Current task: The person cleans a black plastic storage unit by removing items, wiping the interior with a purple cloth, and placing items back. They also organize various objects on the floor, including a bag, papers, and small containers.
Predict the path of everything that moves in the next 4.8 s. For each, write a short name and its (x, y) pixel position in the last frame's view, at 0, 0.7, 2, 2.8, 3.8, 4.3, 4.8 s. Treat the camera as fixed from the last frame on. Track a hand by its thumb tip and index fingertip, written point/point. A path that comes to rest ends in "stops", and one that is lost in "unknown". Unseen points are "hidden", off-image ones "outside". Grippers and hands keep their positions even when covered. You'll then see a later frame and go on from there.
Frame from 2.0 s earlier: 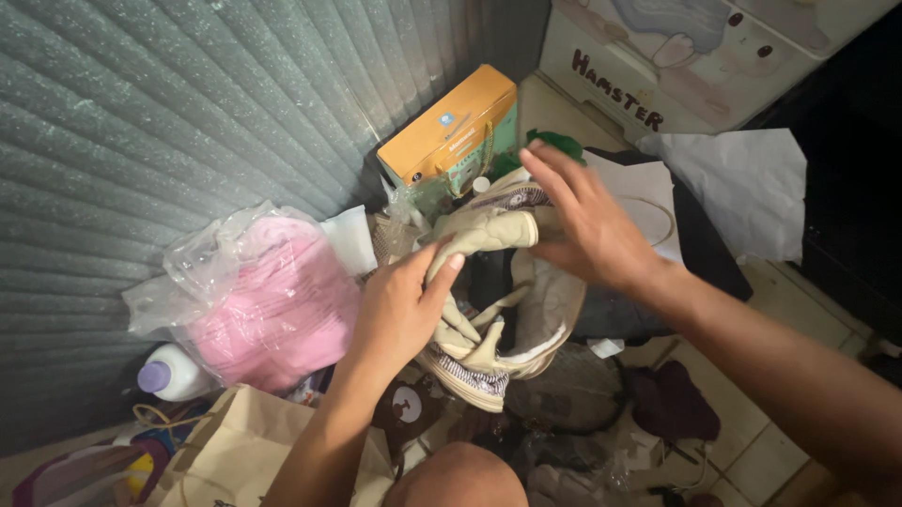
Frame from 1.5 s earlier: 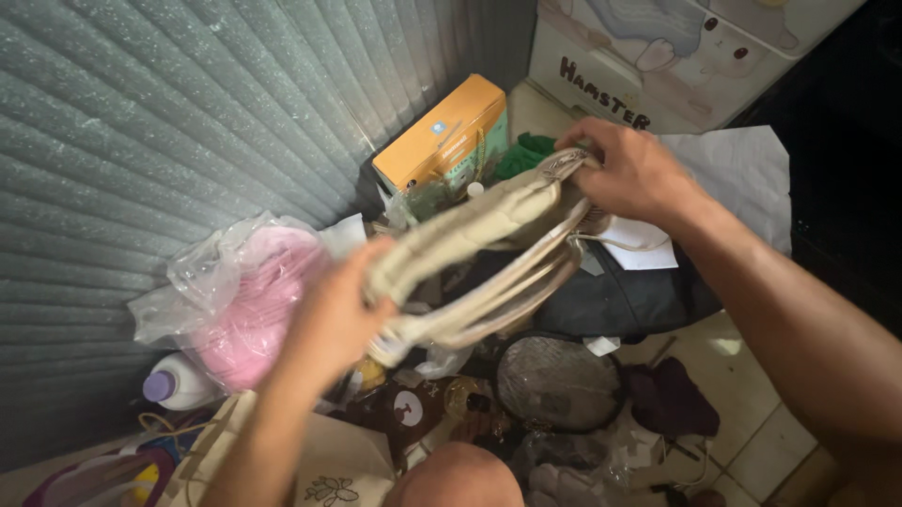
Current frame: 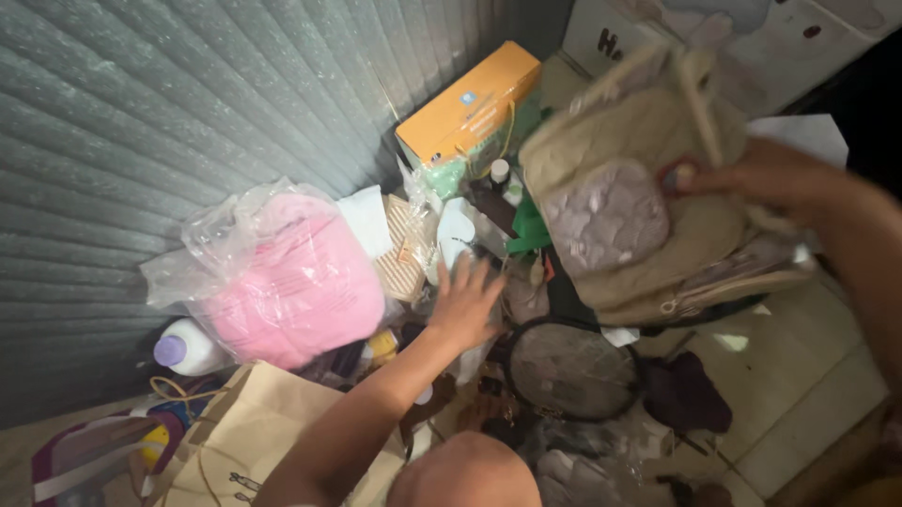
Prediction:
beige quilted bag: (648, 197) (613, 232) (613, 315) stops
small dark bottle with white cap: (499, 175) (499, 175) (499, 175) (598, 162) hidden outside outside
crumpled clear plastic wrapper: hidden (430, 350) (433, 378) stops
left hand: (493, 328)/(508, 267) (423, 384)/(414, 371) (499, 219)/(484, 194) (601, 168)/(601, 150) outside outside outside
right hand: (679, 185)/(688, 167) (635, 236)/(640, 204) (601, 211)/(612, 180) (608, 185)/(610, 158) unknown

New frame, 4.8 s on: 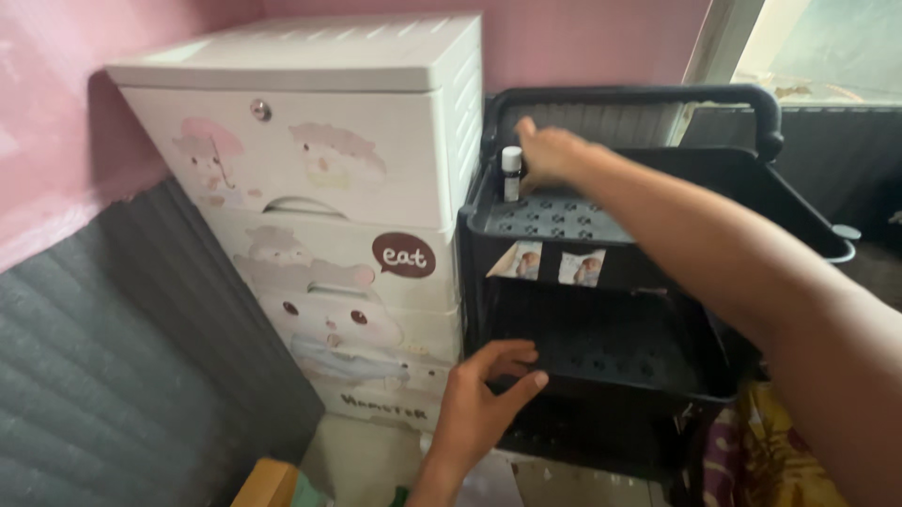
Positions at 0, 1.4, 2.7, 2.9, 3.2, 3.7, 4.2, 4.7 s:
left hand: (541, 379)/(528, 348) outside outside outside outside outside outside outside
right hand: (524, 189)/(530, 136) outside outside outside outside outside outside outside

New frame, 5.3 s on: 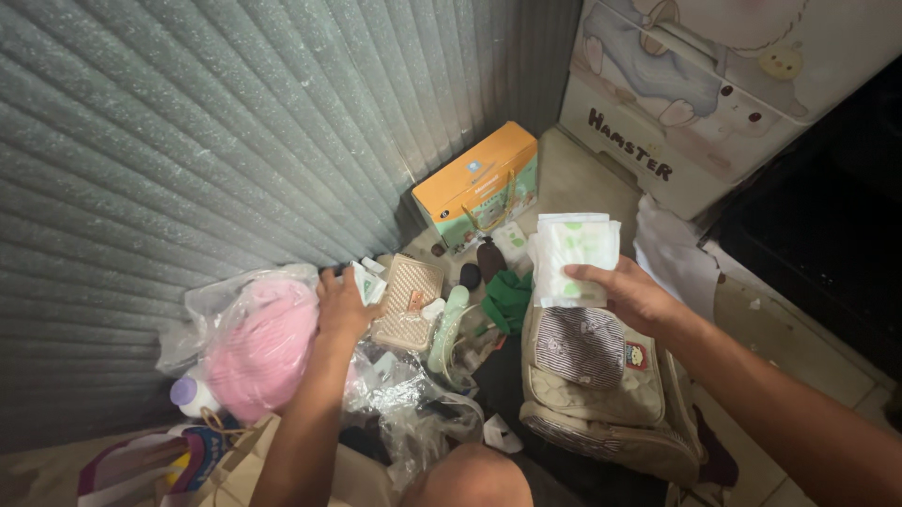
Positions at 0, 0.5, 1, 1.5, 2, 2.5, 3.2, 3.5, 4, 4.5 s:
stack of white and green pads: (575, 261) (559, 257) (557, 254) (574, 245) (593, 216) (788, 123) outside outside outside hidden
white and green wrapped pad: (368, 284) (410, 275) hidden hidden hidden hidden hidden hidden hidden hidden
white box with green stripe: hidden hidden (367, 283) (363, 258) (442, 246) (478, 268) (541, 271) stops
left hand: (382, 308)/(350, 267) (400, 260)/(393, 223) (446, 238)/(434, 228) (369, 264)/(356, 267) (409, 234)/(432, 224) (454, 258)/(469, 250) (546, 254)/(556, 250) (550, 260)/(557, 254) (547, 261)/(553, 251) (555, 253)/(560, 238)
right hand: (572, 272)/(562, 261) (563, 275)/(544, 260) (563, 266)/(551, 251) (581, 259)/(565, 243) (609, 231)/(580, 206) outside outside outside outside unknown

